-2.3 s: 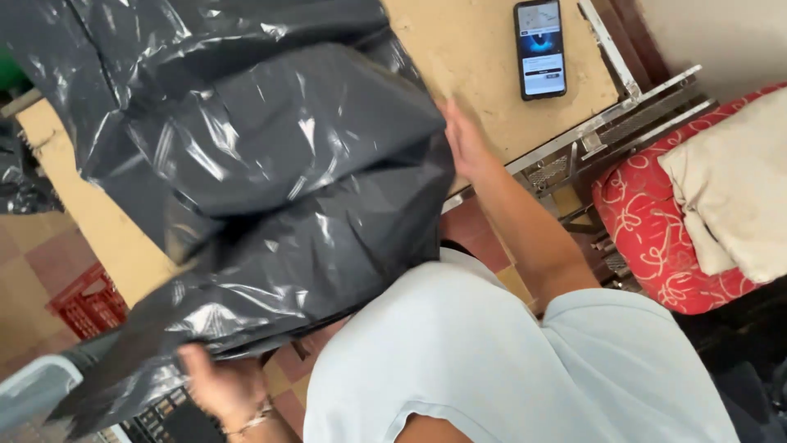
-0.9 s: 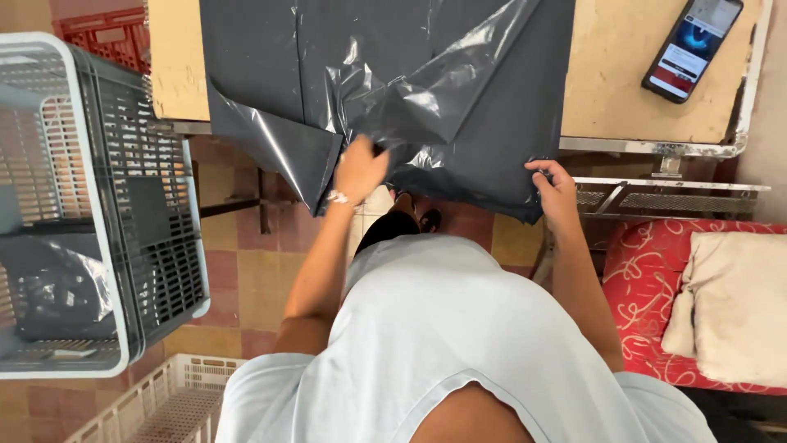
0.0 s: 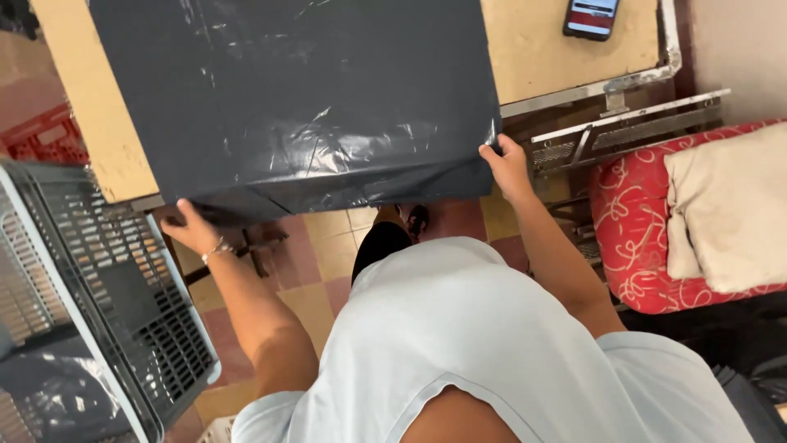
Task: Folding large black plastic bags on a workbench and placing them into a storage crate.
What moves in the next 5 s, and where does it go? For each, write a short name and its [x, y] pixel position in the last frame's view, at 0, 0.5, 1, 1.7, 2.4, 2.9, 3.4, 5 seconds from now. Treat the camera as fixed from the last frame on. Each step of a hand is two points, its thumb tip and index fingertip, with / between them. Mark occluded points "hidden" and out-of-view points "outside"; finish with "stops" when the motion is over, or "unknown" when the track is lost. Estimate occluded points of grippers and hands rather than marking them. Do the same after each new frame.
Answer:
large black plastic bag: [307, 80] [304, 86] [327, 128] outside outside outside outside outside
left hand: [181, 195]/[157, 211] [171, 215]/[169, 232] outside [139, 106]/[131, 114] [162, 142]/[131, 139] [213, 71]/[169, 41] outside outside
right hand: [478, 147]/[480, 143] [499, 148]/[495, 141] unknown

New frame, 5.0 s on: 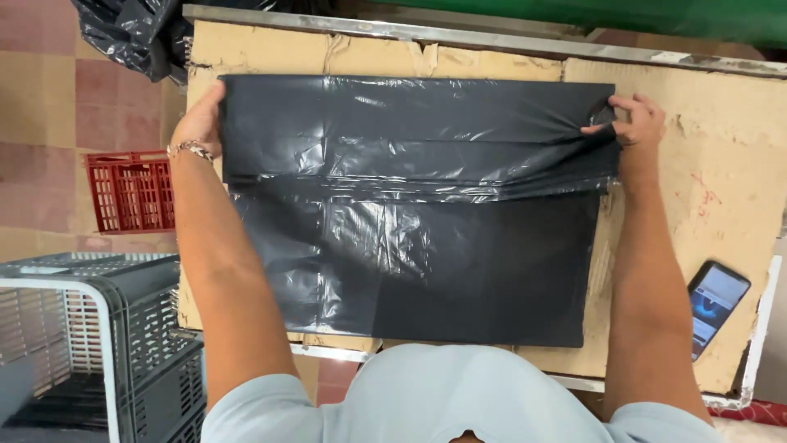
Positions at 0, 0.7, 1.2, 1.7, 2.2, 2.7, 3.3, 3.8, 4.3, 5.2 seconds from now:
large black plastic bag: [416, 207] [420, 211] [424, 189] [432, 264] [436, 259] [434, 259] [431, 242] [429, 247] [440, 302] [506, 272]
left hand: [222, 80]/[223, 94] [319, 116]/[306, 75] unknown
right hand: [593, 125]/[590, 120] [519, 130]/[534, 92] [614, 106]/[619, 100] [660, 244]/[652, 226] [589, 303]/[573, 315] [431, 324]/[444, 275] [444, 235]/[473, 199] [543, 238]/[600, 221] [367, 370]/[367, 340] [497, 373]/[487, 362]

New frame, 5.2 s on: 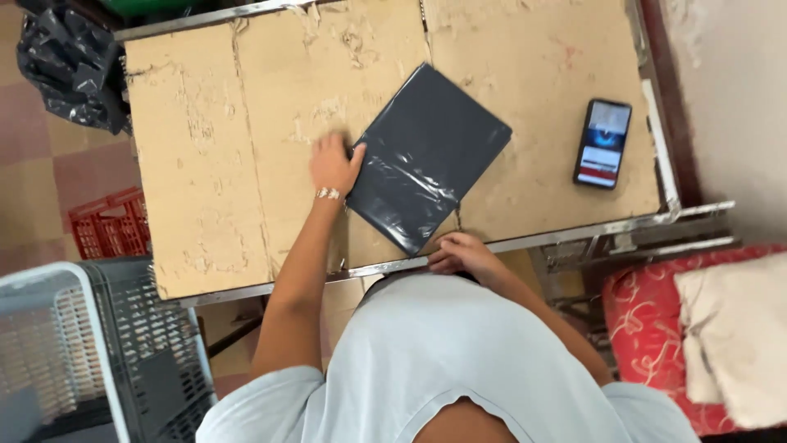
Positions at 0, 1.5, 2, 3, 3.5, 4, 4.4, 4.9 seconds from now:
large black plastic bag: [427, 158] outside outside outside outside hidden hidden hidden
right hand: [443, 238]/[437, 240] outside outside outside [144, 345]/[138, 342] [406, 242]/[404, 231] [618, 215]/[615, 211] [632, 166]/[615, 154]

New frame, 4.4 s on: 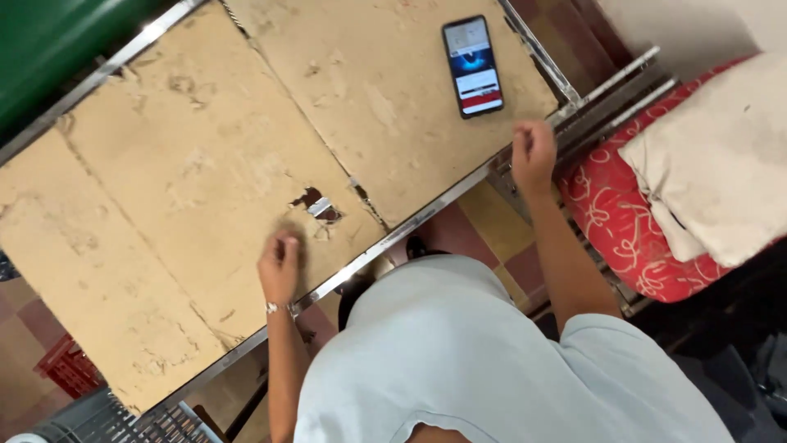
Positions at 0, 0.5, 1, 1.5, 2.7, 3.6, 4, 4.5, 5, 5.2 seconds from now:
large black plastic bag: hidden hidden hidden hidden [229, 228] [252, 207] [283, 260] [290, 274] [290, 279] [297, 269]
left hand: [295, 240]/[294, 238] [285, 219]/[289, 221] [245, 188]/[252, 193] [105, 45]/[141, 50] [269, 407]/[267, 394] [259, 219]/[238, 207] [340, 347]/[345, 336] [332, 287]/[303, 296] [411, 316]/[401, 293] [364, 297]/[348, 285]
right hand: [515, 132]/[511, 129] [510, 76]/[489, 72] [522, 57]/[510, 58] [399, 168]/[413, 172] [390, 107]/[361, 113] [441, 247]/[453, 218] [457, 248]/[438, 230] [453, 245]/[437, 241] [445, 252]/[424, 255] [417, 251]/[437, 244]

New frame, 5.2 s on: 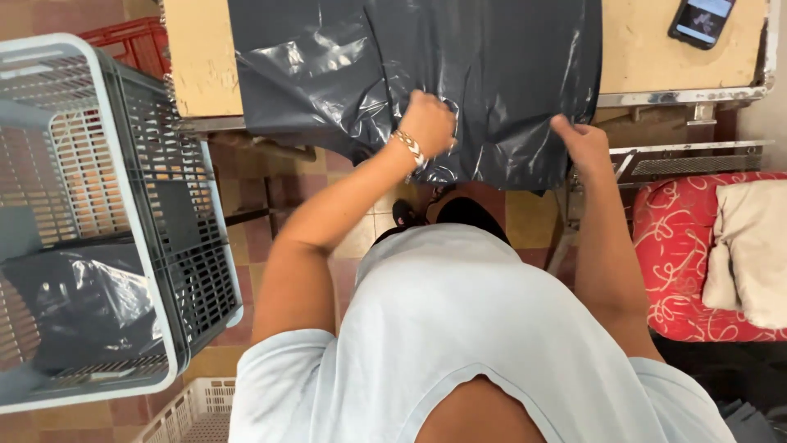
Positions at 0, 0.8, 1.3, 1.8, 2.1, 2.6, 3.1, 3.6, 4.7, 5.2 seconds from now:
large black plastic bag: [418, 74] [418, 70] [416, 47] [440, 1] outside outside outside outside outside outside
left hand: [455, 145]/[447, 125] [261, 153]/[250, 160] [252, 154]/[255, 142] [140, 107]/[125, 85] outside [254, 14]/[245, 30] [247, 64]/[245, 72] [354, 55]/[343, 13] outside outside
right hand: [554, 118]/[561, 133] [568, 140]/[570, 132] [615, 133]/[650, 82] outside outside outside [600, 6]/[612, 22] [484, 46]/[496, 13] outside outside

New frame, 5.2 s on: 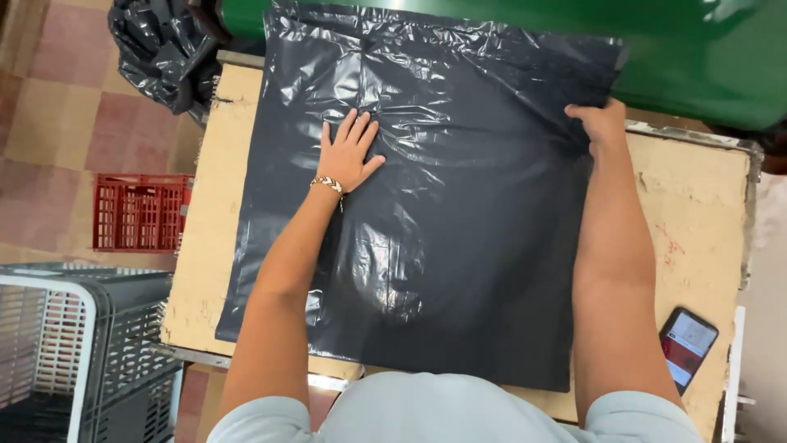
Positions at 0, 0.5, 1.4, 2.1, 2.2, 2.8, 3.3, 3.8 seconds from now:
large black plastic bag: [416, 197] [416, 244] [413, 247] [404, 295] [403, 297] [402, 296] [403, 298] [399, 351]
left hand: [385, 158]/[376, 123] [307, 156]/[295, 150] [227, 142]/[240, 143] [259, 342]/[253, 338] [288, 342]/[280, 328] [360, 298]/[349, 261] [302, 346]/[290, 294] [356, 399]/[350, 382]
right hand: [564, 109]/[585, 95] [582, 202]/[569, 210] [618, 211]/[613, 211] [540, 380]/[541, 370] [496, 369]/[503, 355] [429, 298]/[453, 268] [469, 307]/[505, 284] [331, 407]/[339, 381]

